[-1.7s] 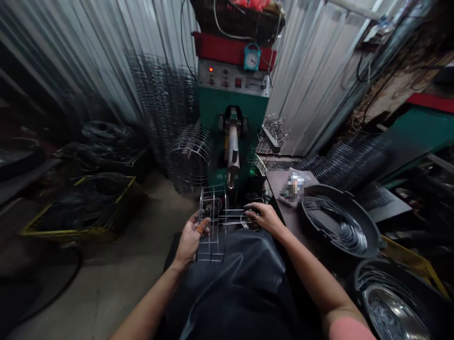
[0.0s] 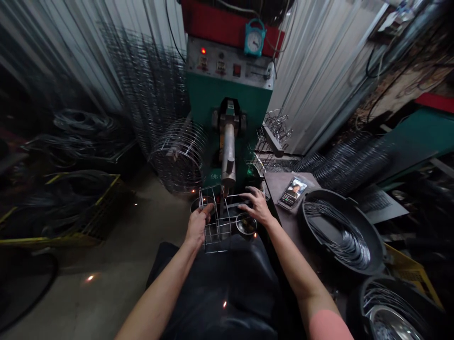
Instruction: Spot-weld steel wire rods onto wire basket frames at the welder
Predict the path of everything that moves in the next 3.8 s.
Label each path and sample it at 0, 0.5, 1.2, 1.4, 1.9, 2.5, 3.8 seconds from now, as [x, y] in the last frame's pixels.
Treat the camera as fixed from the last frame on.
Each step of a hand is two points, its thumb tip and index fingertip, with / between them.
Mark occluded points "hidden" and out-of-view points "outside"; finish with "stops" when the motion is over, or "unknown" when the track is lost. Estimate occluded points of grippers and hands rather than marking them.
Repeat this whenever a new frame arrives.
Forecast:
wire basket frame: [216, 220] [213, 216] [214, 212] [213, 211] [208, 218] [214, 265] [214, 304]
U-shaped wire handle: [239, 203] [237, 198] [236, 194] [236, 194] [235, 201] [216, 230] [217, 204]
left hand: [213, 203]/[210, 211] [211, 204]/[208, 212] [210, 198]/[208, 207] [211, 197]/[208, 206] [204, 203]/[202, 211] [191, 237]/[187, 207] [206, 209]/[216, 199]
right hand: [238, 204]/[239, 196] [239, 196]/[244, 199] [236, 193]/[240, 195] [236, 192]/[240, 194] [243, 198]/[245, 188] [219, 229]/[218, 225] [237, 209]/[229, 201]

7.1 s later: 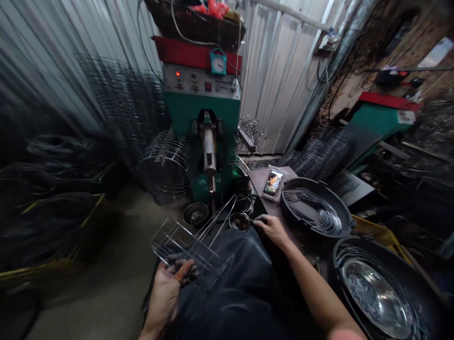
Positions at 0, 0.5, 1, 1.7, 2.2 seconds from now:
wire basket frame: [190, 253] [187, 245] [184, 240] [190, 252] [192, 234]
U-shaped wire handle: [219, 219] [212, 211] [210, 209] [214, 207] [214, 196]
short steel rod: [253, 221] [221, 207] [216, 205] [217, 209] [215, 196]
left hand: [193, 263]/[176, 258] [189, 253]/[177, 252] [185, 246]/[177, 245] [212, 222]/[207, 218] [213, 206]/[208, 205]
right hand: [256, 221]/[255, 224] [221, 206]/[223, 214] [216, 204]/[218, 212] [216, 208]/[219, 216] [216, 195]/[218, 202]

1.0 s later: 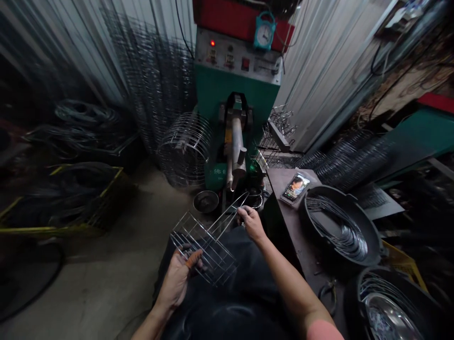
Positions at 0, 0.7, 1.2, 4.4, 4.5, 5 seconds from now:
wire basket frame: [203, 249] [208, 264] [211, 240] hidden [227, 260] [200, 236]
U-shaped wire handle: [231, 212] [235, 210] [235, 196] hidden [254, 223] [232, 215]
short steel rod: [238, 209] [238, 214] [237, 198] hidden hidden hidden
short steel rod: hidden hidden hidden hidden [285, 232] [241, 211]
left hand: [202, 252]/[192, 246] [233, 229]/[227, 222] [234, 209]/[228, 206] unknown
right hand: [238, 208]/[239, 217] [238, 213]/[239, 222] [239, 197]/[239, 205] [332, 255]/[326, 255] [292, 234]/[288, 238] [241, 212]/[240, 218]

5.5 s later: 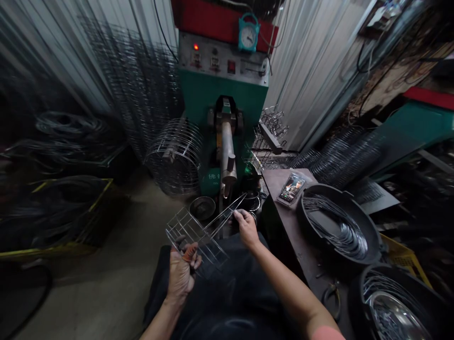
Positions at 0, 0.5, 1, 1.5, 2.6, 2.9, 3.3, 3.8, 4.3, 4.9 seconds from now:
wire basket frame: [196, 241] [198, 238] [198, 234] [197, 236] [194, 229] [197, 263] hidden hidden hidden hidden
U-shaped wire handle: [227, 213] [225, 209] [223, 207] [227, 205] [220, 199] [230, 236] hidden hidden hidden hidden
short steel rod: [233, 212] [231, 205] [230, 199] hidden hidden hidden hidden hidden hidden hidden
left hand: [197, 245]/[187, 239] [197, 238]/[187, 234] [197, 229]/[186, 228] [198, 227]/[186, 228] [190, 217]/[181, 220] [182, 257]/[175, 248] unknown
right hand: [234, 211]/[233, 217] [233, 205]/[232, 210] [232, 198]/[230, 203] [235, 196]/[234, 195] [236, 190]/[236, 190] [277, 210]/[274, 206] unknown

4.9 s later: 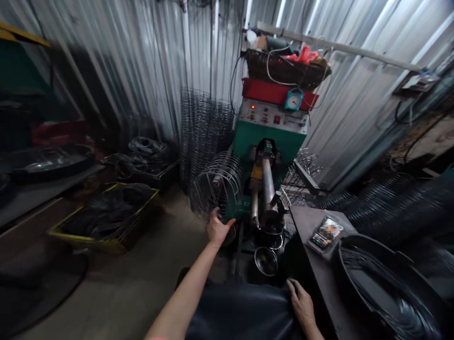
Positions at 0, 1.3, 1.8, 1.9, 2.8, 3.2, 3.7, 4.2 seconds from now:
wire basket frame: [215, 194] [255, 290] [258, 295] [260, 297] [265, 306] [264, 311] [245, 319] [238, 320]
U-shaped wire handle: hidden hidden hidden hidden [421, 289] outside outside [385, 322]
left hand: [232, 219]/[217, 209] [262, 301]/[241, 264] unknown
right hand: [288, 282]/[285, 281] [271, 305]/[259, 298] [414, 327]/[423, 328] [421, 331]/[435, 336] [442, 306]/[433, 304] outside outside [385, 305]/[373, 299]

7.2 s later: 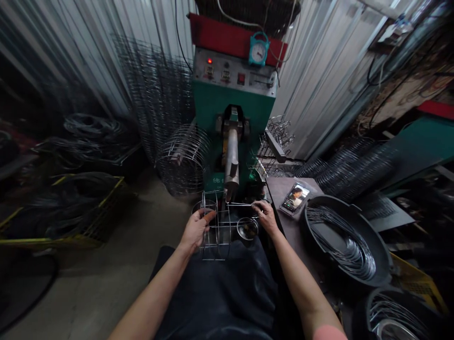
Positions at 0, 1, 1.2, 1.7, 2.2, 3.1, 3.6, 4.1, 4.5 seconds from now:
wire basket frame: [216, 226] [215, 225] [214, 224] [216, 220] [215, 219] [216, 220] [220, 262] [203, 283] [203, 278]
U-shaped wire handle: [243, 212] [245, 209] [249, 211] [241, 205] [239, 204] [243, 206] [264, 221] [258, 288] [249, 271]
left hand: [216, 213]/[212, 212] [217, 209]/[211, 209] [215, 208]/[209, 208] [216, 208]/[211, 208] [216, 205]/[210, 205] [216, 204]/[210, 204] [196, 247]/[200, 231] [200, 334]/[205, 300] [202, 295]/[196, 266]
right hand: [253, 205]/[251, 206] [262, 206]/[259, 203] [275, 219]/[272, 215] [245, 208]/[244, 209] [245, 204]/[243, 205] [247, 205]/[247, 201] [234, 257]/[230, 262] [242, 230]/[237, 247] [265, 215]/[258, 220]

